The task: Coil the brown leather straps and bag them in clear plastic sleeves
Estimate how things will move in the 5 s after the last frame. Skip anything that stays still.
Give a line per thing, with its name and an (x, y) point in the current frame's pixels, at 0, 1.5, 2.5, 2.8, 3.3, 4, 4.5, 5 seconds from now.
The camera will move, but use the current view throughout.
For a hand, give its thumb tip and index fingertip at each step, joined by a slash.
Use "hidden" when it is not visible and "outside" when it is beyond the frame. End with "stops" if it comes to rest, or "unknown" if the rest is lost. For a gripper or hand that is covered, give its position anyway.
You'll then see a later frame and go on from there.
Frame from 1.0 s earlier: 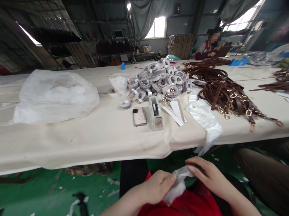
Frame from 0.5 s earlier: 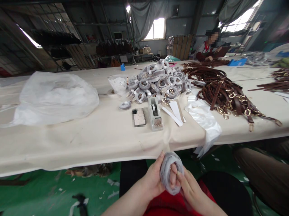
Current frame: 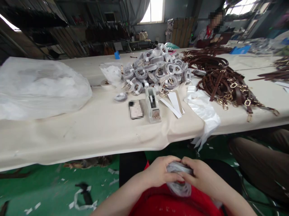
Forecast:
white paper strip: (170, 108) (170, 108) (170, 108) (168, 105) (164, 106) (183, 154) (191, 173) (190, 181)
left hand: (184, 181)/(182, 163) (176, 164)/(177, 168) unknown
right hand: (182, 172)/(182, 173) (177, 181)/(174, 180) (183, 136)/(181, 134) (171, 110)/(170, 108) (169, 109)/(169, 112) (193, 155)/(196, 160) (199, 186)/(202, 193) (187, 181)/(191, 185)

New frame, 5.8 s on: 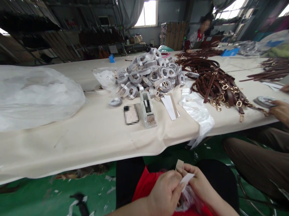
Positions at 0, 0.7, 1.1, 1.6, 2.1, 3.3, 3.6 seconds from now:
coiled strap in clear plastic sleeve: (186, 197) (178, 191) (180, 190) (177, 192) (175, 197) (161, 196) (162, 196)
white paper strip: (186, 179) (177, 168) (177, 172) (178, 170) (177, 172) (158, 178) (161, 181)
left hand: (183, 184)/(188, 188) (176, 174)/(177, 181) (176, 180)/(173, 169) (182, 180)/(174, 185) (177, 181)/(171, 191) (160, 175)/(164, 174) (159, 174)/(164, 175)
right hand: (177, 168)/(182, 179) (179, 168)/(175, 174) (175, 175)/(178, 183) (177, 171)/(180, 178) (175, 177)/(177, 183) (167, 185)/(157, 180) (169, 183)/(162, 179)

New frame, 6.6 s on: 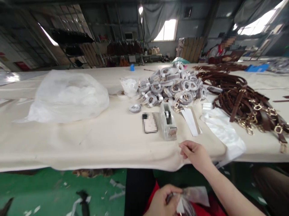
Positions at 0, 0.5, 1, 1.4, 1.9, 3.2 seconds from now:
coiled strap in clear plastic sleeve: (186, 205) outside outside outside outside outside
white paper strip: (181, 206) (185, 206) (187, 209) (182, 202) (179, 201) (186, 213)
piece of clear tape: (180, 146) (192, 207) (193, 212) hidden hidden hidden
left hand: (181, 198)/(181, 194) (185, 202)/(185, 195) (186, 201)/(184, 195) (187, 205)/(185, 197) (186, 207)/(184, 199) (181, 209)/(182, 189)
right hand: (179, 147)/(181, 153) (197, 215)/outside (192, 215)/outside (186, 211)/outside outside outside/(190, 195)

